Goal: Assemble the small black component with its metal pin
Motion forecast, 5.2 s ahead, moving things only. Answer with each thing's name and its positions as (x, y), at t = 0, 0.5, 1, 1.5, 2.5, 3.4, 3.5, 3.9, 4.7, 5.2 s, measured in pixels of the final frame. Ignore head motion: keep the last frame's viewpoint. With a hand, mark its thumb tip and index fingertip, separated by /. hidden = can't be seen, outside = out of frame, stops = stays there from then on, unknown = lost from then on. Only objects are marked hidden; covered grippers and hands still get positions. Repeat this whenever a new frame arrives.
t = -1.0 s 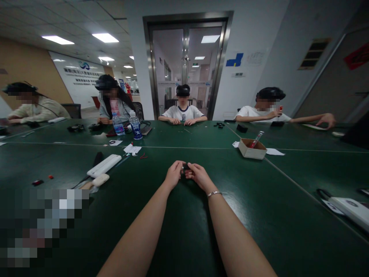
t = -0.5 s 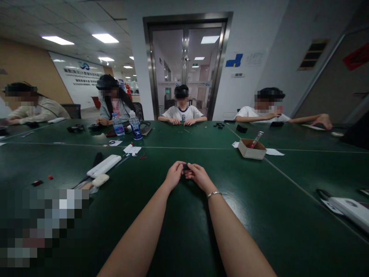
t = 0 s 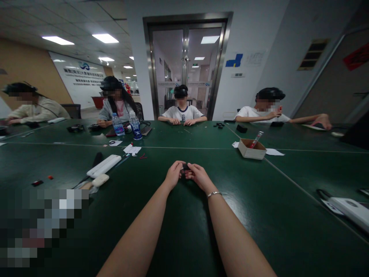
right hand: (187, 164)/(188, 168) (187, 163)/(187, 168) (187, 164)/(188, 168) (186, 164)/(187, 168) (186, 167)/(187, 166) (185, 171)/(190, 162) (185, 170)/(189, 162) (185, 170)/(188, 163) (185, 166)/(189, 169) (186, 166)/(188, 169)

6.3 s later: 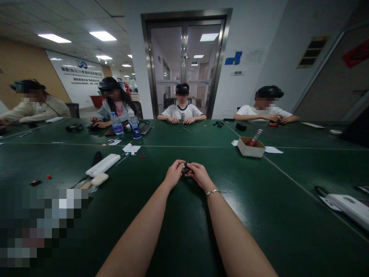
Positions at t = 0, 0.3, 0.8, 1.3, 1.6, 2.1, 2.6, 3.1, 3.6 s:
small black component with metal tip: (186, 168) (186, 168) (186, 168) (186, 168) (187, 168) (187, 168) (186, 168) (186, 167) (179, 164)
left hand: (183, 164)/(185, 164) (183, 163)/(186, 163) (183, 165)/(186, 164) (183, 165)/(186, 164) (183, 166)/(186, 164) (183, 166)/(187, 165) (183, 165)/(187, 165) (186, 167)/(186, 163) (177, 160)/(177, 164)

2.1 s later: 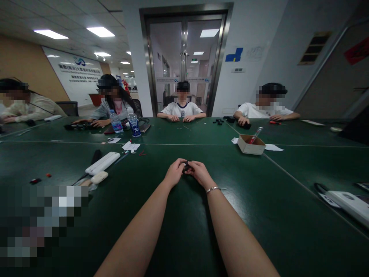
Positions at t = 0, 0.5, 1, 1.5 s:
small black component with metal tip: (187, 165) (186, 165) (186, 165) (179, 161)
left hand: (183, 164)/(187, 162) (183, 163)/(187, 163) (186, 164)/(186, 161) (176, 158)/(177, 161)

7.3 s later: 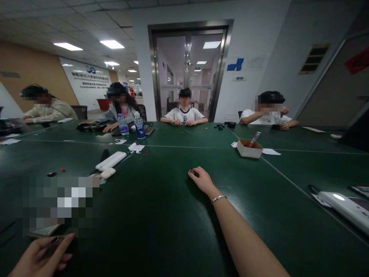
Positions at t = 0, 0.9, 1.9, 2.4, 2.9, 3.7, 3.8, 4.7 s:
small black component with metal tip: (193, 172) (191, 172) (184, 164) (184, 167) (187, 165) stops
right hand: (189, 173)/(189, 175) (188, 175)/(188, 173) (184, 167)/(182, 165) (183, 170)/(182, 167) (185, 167)/(183, 163) (186, 164)/(184, 160) (186, 164)/(184, 160) (186, 161)/(186, 161)

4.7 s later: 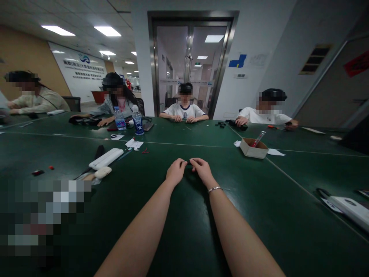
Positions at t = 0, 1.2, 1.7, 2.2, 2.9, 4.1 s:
small black component with metal tip: (189, 163) (194, 157) (193, 157) (190, 159) (187, 161) (189, 161)
right hand: (190, 160)/(189, 160) (196, 154)/(195, 159) (196, 156)/(195, 158) (194, 156)/(194, 159) (189, 160)/(189, 159) (191, 159)/(190, 163)

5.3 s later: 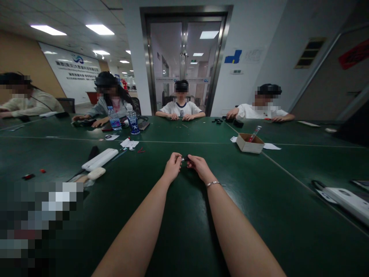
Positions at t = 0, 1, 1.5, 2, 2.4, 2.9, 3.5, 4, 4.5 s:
right hand: (188, 155)/(188, 161) (185, 156)/(186, 162) (185, 157)/(185, 161) (186, 156)/(186, 161) (187, 155)/(189, 158) (181, 164)/(181, 159) stops

